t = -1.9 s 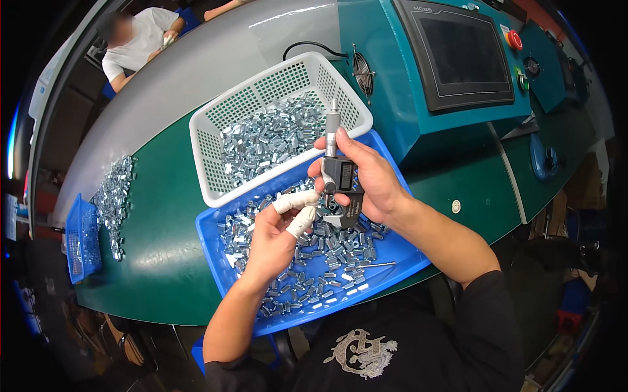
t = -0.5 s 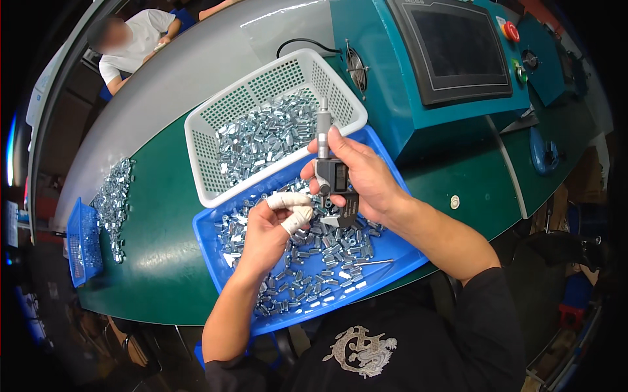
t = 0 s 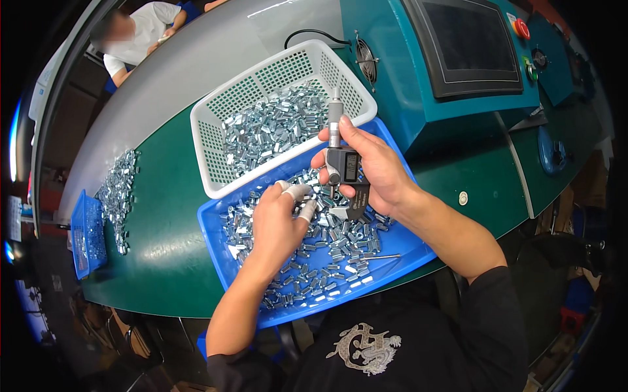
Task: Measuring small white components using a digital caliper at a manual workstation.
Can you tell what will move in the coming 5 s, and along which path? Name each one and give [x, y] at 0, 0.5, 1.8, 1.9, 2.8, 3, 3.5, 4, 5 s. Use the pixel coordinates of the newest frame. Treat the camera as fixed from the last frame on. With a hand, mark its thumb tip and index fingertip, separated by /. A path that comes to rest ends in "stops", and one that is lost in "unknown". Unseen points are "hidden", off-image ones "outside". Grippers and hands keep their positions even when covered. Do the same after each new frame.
small silver metal sleeve: hidden [317, 190] [331, 196] [330, 196] hidden hidden hidden hidden hidden
small silver metal sleeve: hidden hidden hidden hidden hidden hidden [316, 189] [327, 198] [335, 196]
left hand: [311, 206]/[306, 192] [311, 193]/[311, 190] [323, 204]/[326, 190] [323, 204]/[325, 190] [302, 203]/[299, 191] [293, 197]/[290, 185] [314, 200]/[313, 189] [320, 205]/[322, 192] [327, 205]/[332, 191]

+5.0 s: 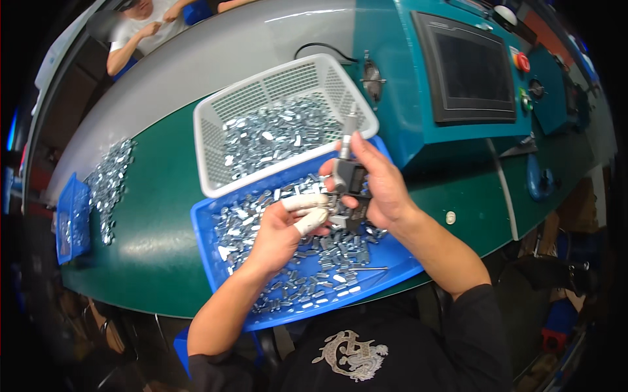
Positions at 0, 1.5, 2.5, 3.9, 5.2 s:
small silver metal sleeve: hidden hidden [321, 201] [330, 211] [263, 168]
left hand: [321, 214]/[326, 201] [304, 237]/[302, 222] [320, 211]/[319, 196] [323, 216]/[327, 200] [271, 182]/[260, 165]

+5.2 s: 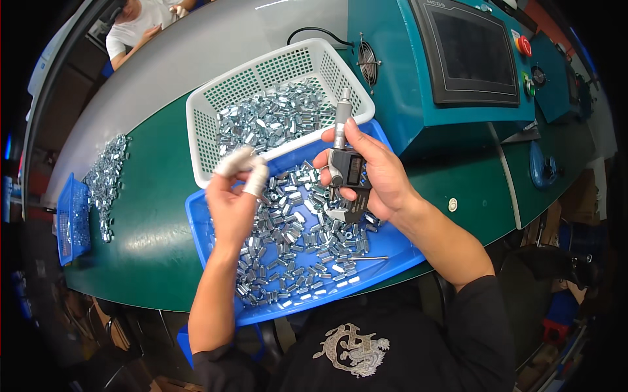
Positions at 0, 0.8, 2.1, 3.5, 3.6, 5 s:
small silver metal sleeve: hidden [310, 193] [325, 199] hidden hidden hidden
left hand: [265, 171]/[254, 154] [309, 202]/[306, 193] [318, 205]/[322, 191] [304, 194]/[301, 182] [306, 194]/[303, 180] [318, 204]/[320, 192]
right hand: [355, 121]/[325, 137] [355, 121]/[327, 139] [361, 118]/[337, 134] stops

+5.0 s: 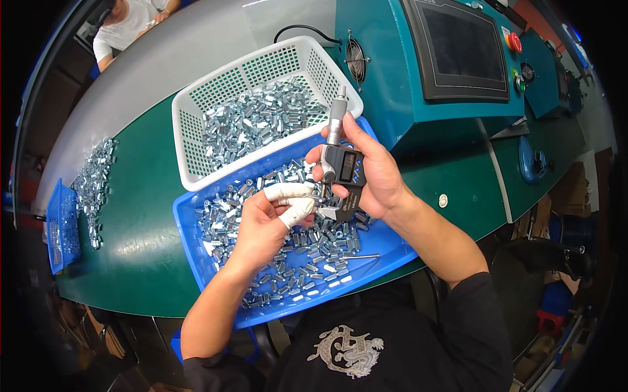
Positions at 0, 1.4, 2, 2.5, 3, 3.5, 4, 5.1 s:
left hand: [308, 204]/[310, 191] [281, 197]/[277, 187] [310, 210]/[308, 194] [311, 206]/[313, 193] [312, 205]/[313, 192] [307, 206]/[306, 192] [271, 198]/[267, 188] [313, 207]/[317, 197]

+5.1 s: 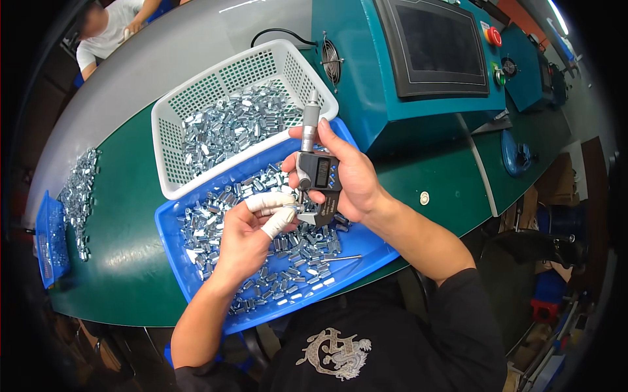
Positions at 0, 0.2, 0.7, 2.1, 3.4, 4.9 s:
left hand: [290, 211]/[294, 200] [291, 213]/[294, 201] [292, 215]/[294, 203] [293, 220]/[293, 202] [254, 205]/[253, 192] [290, 214]/[294, 200]

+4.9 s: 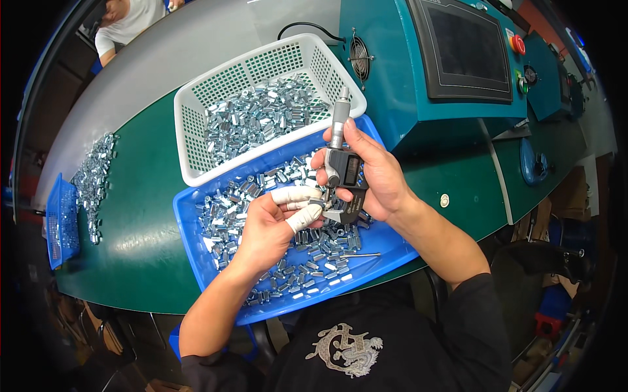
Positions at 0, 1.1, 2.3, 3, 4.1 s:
left hand: [315, 206]/[318, 194] [319, 212]/[319, 197] [290, 208]/[286, 199] [311, 205]/[315, 193] [316, 209]/[321, 195]

